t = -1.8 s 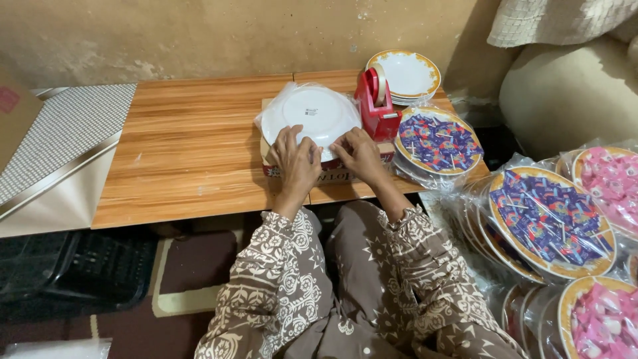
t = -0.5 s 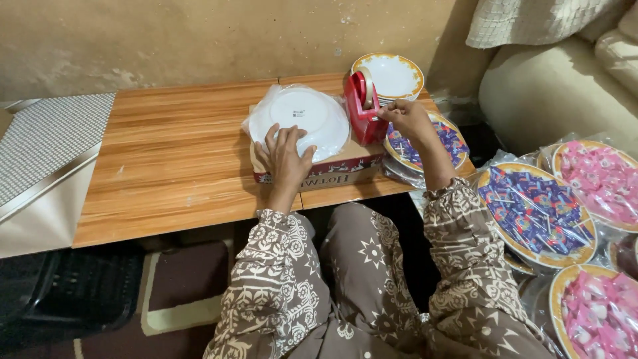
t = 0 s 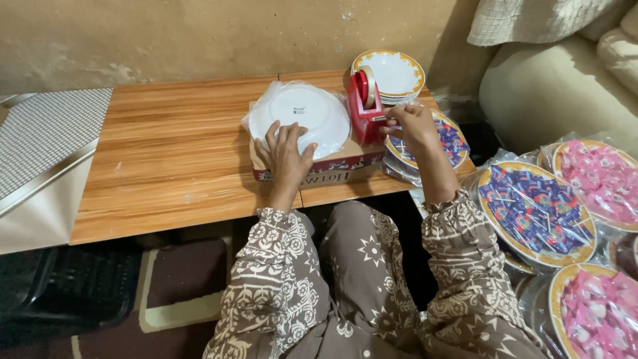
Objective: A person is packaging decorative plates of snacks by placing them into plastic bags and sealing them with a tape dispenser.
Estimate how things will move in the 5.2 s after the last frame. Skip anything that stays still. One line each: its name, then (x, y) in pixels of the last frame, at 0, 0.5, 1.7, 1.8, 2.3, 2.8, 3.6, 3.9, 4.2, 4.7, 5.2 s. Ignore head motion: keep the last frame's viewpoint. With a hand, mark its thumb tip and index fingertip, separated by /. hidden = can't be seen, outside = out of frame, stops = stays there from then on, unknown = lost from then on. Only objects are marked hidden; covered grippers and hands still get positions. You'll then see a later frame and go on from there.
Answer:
bagged plate of pink candies: (300, 120) (299, 120) (296, 119) (297, 118) (296, 120) (296, 121) (298, 126) (298, 135) (302, 137) (303, 128) (300, 127)
left hand: (312, 146)/(305, 132) (312, 146)/(306, 132) (311, 146)/(304, 132) (312, 146)/(304, 132) (309, 146)/(304, 133) (309, 146)/(304, 132) (299, 133)/(287, 129) (285, 139)/(274, 126) (275, 134)/(273, 116) (287, 133)/(290, 126) (304, 171)/(309, 164)
right hand: (387, 113)/(387, 114) (383, 124)/(385, 124) (320, 142)/(331, 126) (320, 140)/(330, 124) (324, 139)/(321, 141) (318, 147)/(324, 132) (352, 151)/(347, 136) (364, 150)/(360, 137) (361, 159)/(356, 142) (344, 164)/(341, 163) (318, 174)/(319, 161)

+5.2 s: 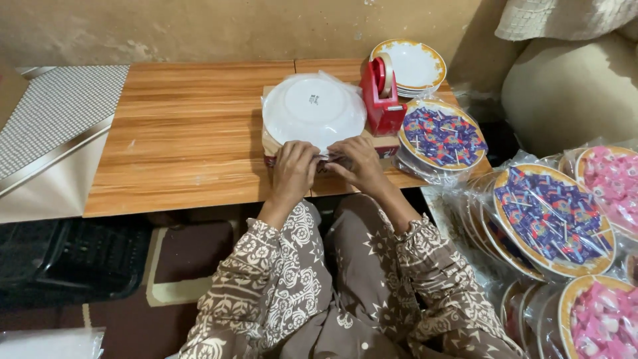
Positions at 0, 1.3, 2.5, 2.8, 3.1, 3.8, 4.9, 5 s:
left hand: (314, 160)/(320, 152) (315, 137)/(309, 141) (318, 135)/(312, 118) stops
right hand: (328, 164)/(330, 150) (333, 141)/(335, 140) (379, 110)/(379, 103) (398, 100)/(402, 102) (393, 101)/(399, 102) (400, 109)/(403, 113) (346, 135)/(357, 131) (335, 132)/(350, 123)

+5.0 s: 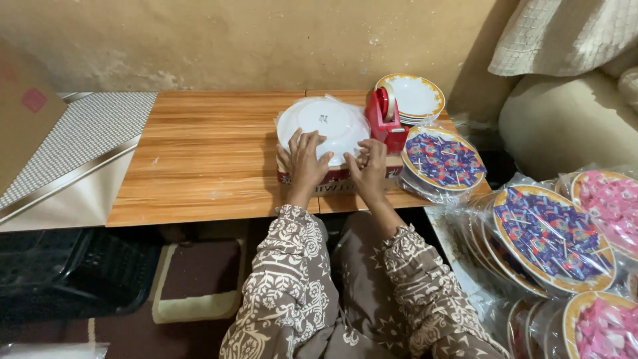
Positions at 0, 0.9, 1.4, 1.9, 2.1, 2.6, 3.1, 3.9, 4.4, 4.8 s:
bagged plate of pink candies: (323, 131) (325, 129) (325, 128) (325, 131) (323, 135) (323, 145) (289, 130) (297, 117) (320, 118) (323, 117)
left hand: (330, 155)/(325, 141) (330, 155)/(325, 140) (330, 154)/(325, 140) (331, 156)/(326, 141) (338, 177)/(327, 144) (304, 161)/(322, 140) (252, 140)/(234, 139) (263, 131)/(258, 122) (291, 137)/(279, 125) (294, 135)/(281, 125)
right hand: (347, 152)/(360, 144) (341, 155)/(338, 151) (344, 153)/(347, 139) (355, 157)/(351, 144) (358, 156)/(364, 138) (385, 141)/(374, 133) (341, 123)/(338, 114) (335, 118)/(336, 119) (352, 130)/(351, 124) (357, 137)/(355, 129)

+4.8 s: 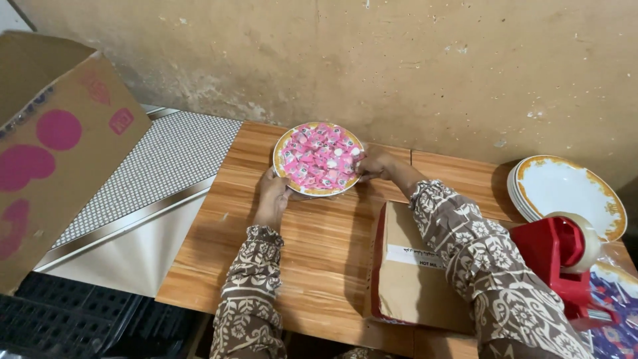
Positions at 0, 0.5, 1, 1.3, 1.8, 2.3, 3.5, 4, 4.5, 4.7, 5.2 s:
bagged plate of pink candies: (319, 158) (318, 161) (299, 153) (230, 133) stops
bagged plate of purple candies: (616, 314) (616, 314) (616, 314) (616, 314) (616, 314) (486, 165) (480, 167) (486, 166) (542, 156) (617, 168) (485, 152)
left hand: (289, 176)/(275, 164) (291, 181)/(269, 170) (298, 151)/(280, 136) (328, 116)/(311, 95) (460, 138)/(456, 117) (449, 178)/(446, 159) (445, 211)/(457, 173) (449, 188)/(463, 175) (493, 170)/(505, 164) (503, 148)/(516, 146) (342, 93)/(335, 74)
right hand: (357, 172)/(354, 163) (356, 176)/(353, 166) (354, 150)/(362, 137) (373, 126)/(372, 110) (486, 126)/(481, 116) (479, 167)/(484, 163) (482, 169)/(481, 172) (478, 167)/(480, 167) (526, 151)/(528, 148) (553, 127)/(547, 126) (424, 51)/(397, 27)

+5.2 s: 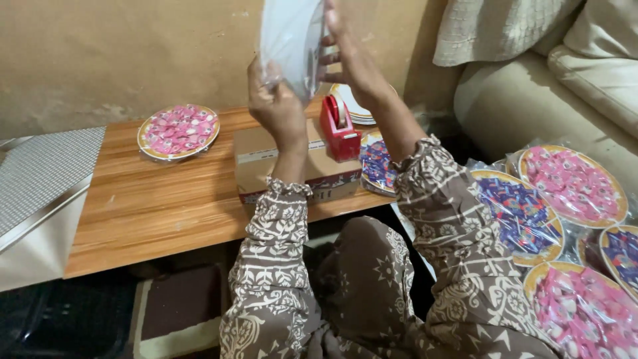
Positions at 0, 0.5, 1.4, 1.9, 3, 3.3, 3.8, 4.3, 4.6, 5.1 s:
bagged plate of purple candies: (292, 42) (247, 97) (271, 134) (281, 138) (275, 148) (275, 151) (275, 155) (279, 157) (272, 160) (274, 154)
left hand: (276, 68)/(267, 50) (249, 127)/(230, 119) (235, 129)/(231, 126) (260, 114)/(259, 106) (262, 190)/(278, 155) (252, 195)/(272, 157) (260, 199)/(271, 194) (255, 176)/(250, 164) (244, 168)/(252, 174) (267, 202)/(271, 192)
right hand: (335, 21)/(320, 6) (273, 102)/(275, 84) (325, 111)/(323, 107) (309, 146)/(320, 124) (298, 201)/(285, 185) (311, 191)/(317, 181) (339, 187)/(336, 181) (325, 150)/(316, 160) (313, 184)/(309, 164) (326, 202)/(316, 196)

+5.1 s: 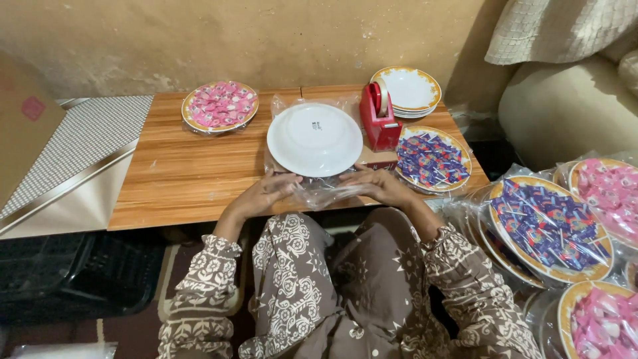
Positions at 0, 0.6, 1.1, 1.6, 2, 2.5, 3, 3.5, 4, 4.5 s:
left hand: (296, 189)/(300, 180) (295, 176)/(301, 176) (250, 213)/(258, 204) (311, 208)/(315, 202) (296, 194)/(298, 185) (292, 193)/(286, 173) (296, 210)/(295, 194) (304, 201)/(300, 202) (288, 191)/(303, 164) (304, 180)/(311, 170)
right hand: (353, 195)/(344, 188) (346, 185)/(336, 177) (363, 186)/(353, 179) (361, 181)/(351, 166) (349, 160)/(344, 159) (332, 155)/(331, 151) (328, 155)/(330, 152) (326, 184)/(311, 165) (339, 174)/(331, 162) (336, 180)/(328, 171)

